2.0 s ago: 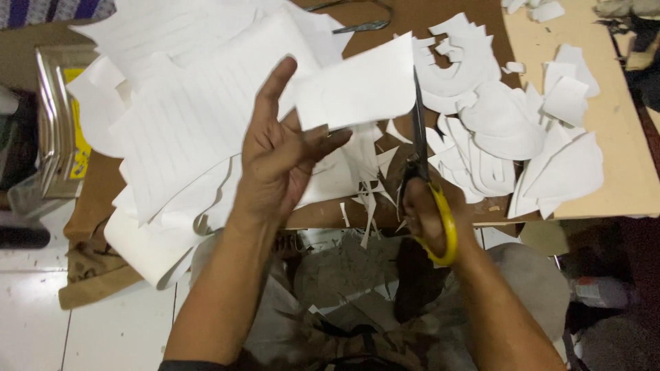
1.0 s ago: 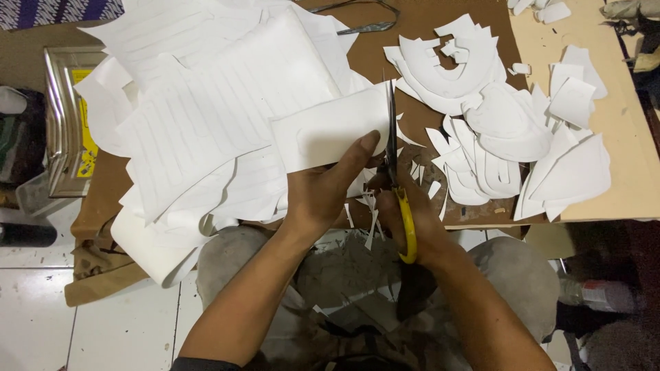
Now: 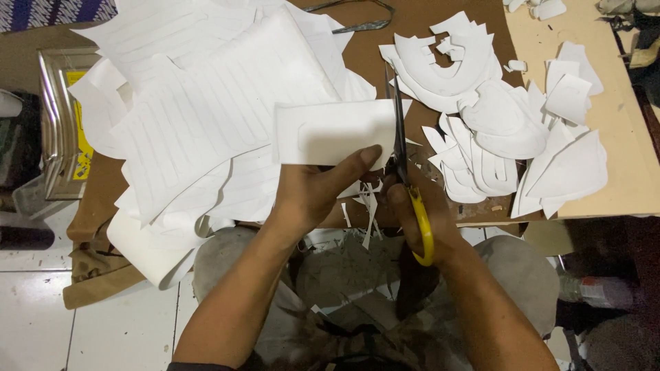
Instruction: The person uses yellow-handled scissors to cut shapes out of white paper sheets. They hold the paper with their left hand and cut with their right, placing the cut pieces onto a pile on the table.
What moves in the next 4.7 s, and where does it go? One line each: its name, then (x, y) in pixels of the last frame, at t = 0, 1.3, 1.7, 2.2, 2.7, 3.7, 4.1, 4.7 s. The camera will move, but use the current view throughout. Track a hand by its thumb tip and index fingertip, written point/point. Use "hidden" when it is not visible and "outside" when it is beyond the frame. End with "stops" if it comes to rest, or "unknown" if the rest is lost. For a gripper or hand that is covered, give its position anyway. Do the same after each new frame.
yellow-handled scissors: (403, 170) (393, 176) (396, 179) (391, 187) (381, 190) (376, 189) (386, 182) (394, 172)
small white paper piece with oval marking: (334, 132) (315, 116) (313, 96) (308, 93) (312, 99) (305, 103) (338, 124) (353, 140)
left hand: (380, 156)/(374, 136) (359, 144)/(340, 111) (353, 144)/(334, 105) (335, 135)/(325, 104) (349, 139)/(328, 102) (335, 130)/(323, 100) (360, 146)/(344, 102) (366, 157)/(367, 121)
right hand: (393, 181)/(380, 194) (381, 188)/(366, 198) (389, 196)/(385, 198) (385, 203)/(389, 211) (371, 207)/(358, 185) (367, 208)/(367, 207) (375, 195)/(366, 193) (385, 186)/(387, 215)

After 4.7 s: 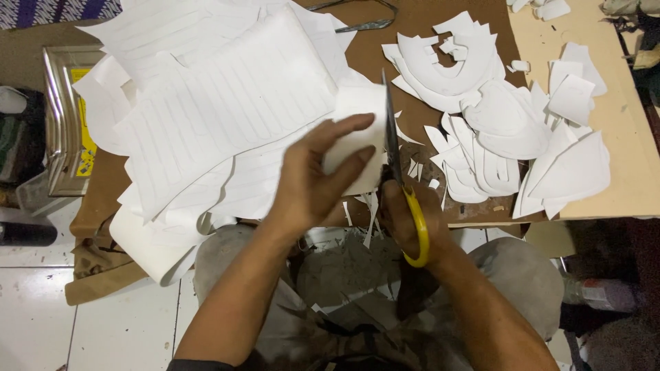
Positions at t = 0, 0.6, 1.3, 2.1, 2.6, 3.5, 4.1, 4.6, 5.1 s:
yellow-handled scissors: (396, 170) (392, 197) (402, 187) (658, 191) outside (480, 154) (441, 110) (422, 116) (423, 117)
small white paper piece with oval marking: (356, 136) (326, 162) (328, 152) (406, 194) (584, 98) (582, 109) stops
large white sheet with pencil lines: (222, 111) (222, 111) (222, 111) (222, 111) (222, 111) (222, 111) (222, 111) (212, 111) (194, 109)
left hand: (368, 155)/(369, 118) (327, 183)/(348, 140) (332, 172)/(340, 132) (408, 204)/(416, 187) (603, 107)/(623, 83) (307, 118)/(304, 97) (286, 152)/(259, 104) (284, 136)/(275, 131) (238, 104)/(248, 97)
right hand: (387, 183)/(388, 213) (387, 219)/(382, 204) (388, 195)/(395, 211) (589, 191)/(580, 206) outside (448, 176)/(451, 176) (415, 133)/(422, 132) (396, 141)/(403, 140) (398, 136)/(403, 138)

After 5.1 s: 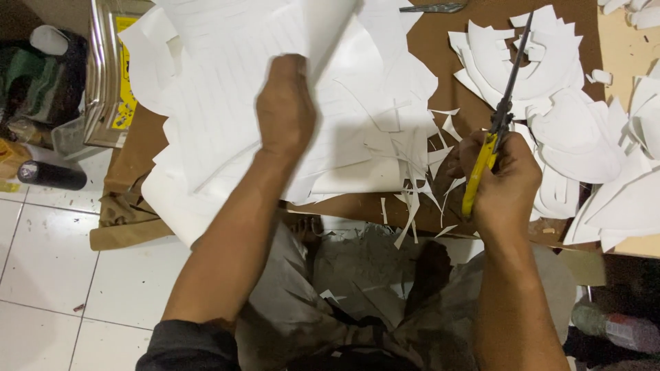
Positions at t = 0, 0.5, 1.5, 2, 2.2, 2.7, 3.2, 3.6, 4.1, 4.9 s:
yellow-handled scissors: (499, 122) (494, 125) (510, 139) (517, 133) (503, 136) (545, 147) (470, 166) (421, 236) (409, 249) (410, 201)
large white sheet with pencil lines: (258, 77) (316, 87) (343, 69) stops
long jagged white paper sheet: hidden hidden (263, 96) (329, 101) (357, 103) (435, 108) (418, 126) (371, 104) (370, 120) (387, 94)
left hand: (291, 76)/(303, 70) (356, 141)/(350, 125) (249, 84)/(248, 95) unknown
right hand: (464, 139)/(470, 142) (463, 147)/(469, 146) (480, 163)/(486, 156) (487, 162)/(495, 155) (471, 156)/(474, 153) (518, 147)/(510, 156) (444, 195)/(447, 204) (415, 259)/(399, 235) (400, 267)/(392, 255) (403, 225)/(386, 218)

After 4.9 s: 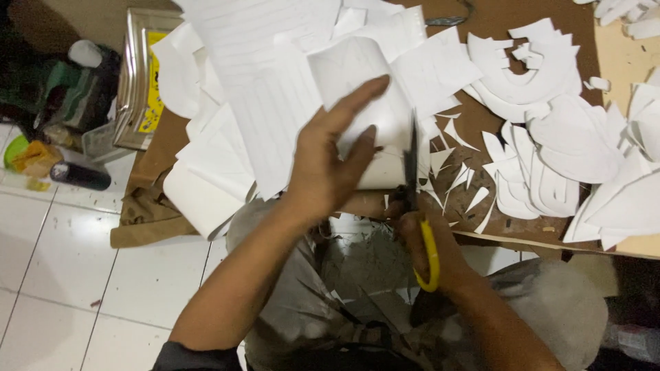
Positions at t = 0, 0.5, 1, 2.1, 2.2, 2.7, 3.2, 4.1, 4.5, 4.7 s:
yellow-handled scissors: (412, 196) (407, 207) (409, 210) (411, 208) (411, 208) (414, 194) (419, 197) (558, 147) (584, 145) (507, 155)
long jagged white paper sheet: (387, 93) (402, 94) (403, 101) (410, 114) (410, 115) (427, 116) (424, 149) stops
small white paper piece with pointed marking: hidden hidden hidden hidden hidden (382, 154) (381, 159) (488, 201) (518, 71) (461, 42)
left hand: (371, 133)/(377, 83) (372, 123)/(360, 70) (380, 135)/(360, 70) (382, 152)/(367, 91) (382, 153)/(368, 92) (396, 162)/(383, 107) (386, 149)/(379, 105) (483, 201)/(489, 180) (474, 123)/(481, 97) (461, 100)/(451, 64)
right hand: (406, 217)/(391, 213) (401, 232)/(385, 223) (404, 230)/(395, 237) (400, 220)/(396, 225) (400, 221)/(393, 221) (401, 219)/(403, 221) (410, 213)/(411, 226) (534, 162)/(523, 167) (531, 147)/(525, 169) (484, 165)/(458, 180)

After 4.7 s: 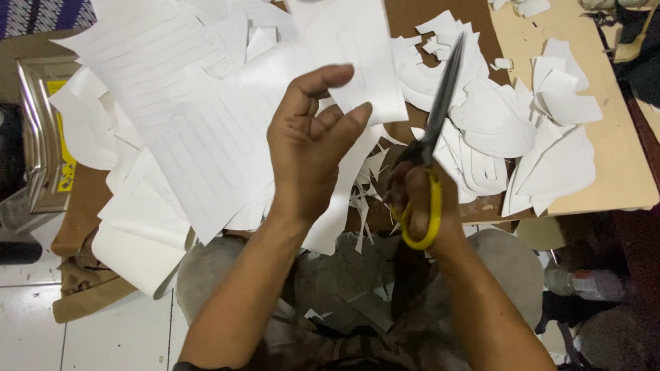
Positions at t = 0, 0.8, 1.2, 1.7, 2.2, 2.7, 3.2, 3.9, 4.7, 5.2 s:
yellow-handled scissors: (427, 153) (381, 188) (382, 191) (378, 191) (375, 199) (374, 193) (386, 186) (386, 187) (393, 181) (402, 176)
small white paper piece with pointed marking: (351, 57) (302, 86) (301, 84) (292, 85) (299, 90) (299, 91) (331, 121) (335, 129) (348, 144) (355, 160)
left hand: (365, 112)/(347, 79) (348, 134)/(333, 94) (347, 135)/(325, 88) (335, 130)/(320, 91) (337, 132)/(307, 85) (335, 131)/(302, 84) (357, 149)/(335, 99) (358, 153)/(349, 116) (367, 162)/(363, 122) (369, 175)/(374, 139)
right hand: (408, 166)/(391, 183) (371, 210)/(360, 204) (373, 210)/(364, 203) (368, 210)/(378, 224) (365, 214)/(359, 210) (363, 209)/(369, 220) (375, 210)/(362, 194) (373, 207)/(362, 189) (383, 199)/(378, 207) (390, 201)/(384, 196)

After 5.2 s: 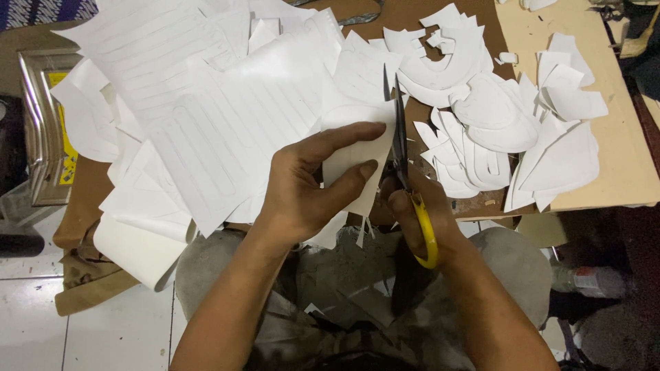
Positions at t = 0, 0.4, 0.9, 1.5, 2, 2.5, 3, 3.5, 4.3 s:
yellow-handled scissors: (402, 170) (403, 180) (398, 186) (385, 171) (397, 173) (394, 175) (402, 162) (378, 178) (392, 176)
small white paper piece with pointed marking: (356, 153) (339, 162) (312, 145) (331, 107) (340, 119) (325, 118) (351, 85) (315, 128) (320, 121)
left hand: (370, 168)/(375, 131) (344, 174)/(365, 137) (324, 162)/(333, 131) (337, 125)/(315, 92) (350, 137)/(332, 101) (338, 140)/(322, 99) (350, 140)/(286, 86) (352, 139)/(331, 107) (358, 143)/(336, 101)
right hand: (390, 194)/(384, 190) (393, 201)/(395, 200) (392, 202)/(401, 209) (373, 193)/(367, 194) (384, 190)/(377, 188) (385, 195)/(392, 208) (385, 177)/(380, 200) (365, 198)/(355, 192) (382, 193)/(375, 192)

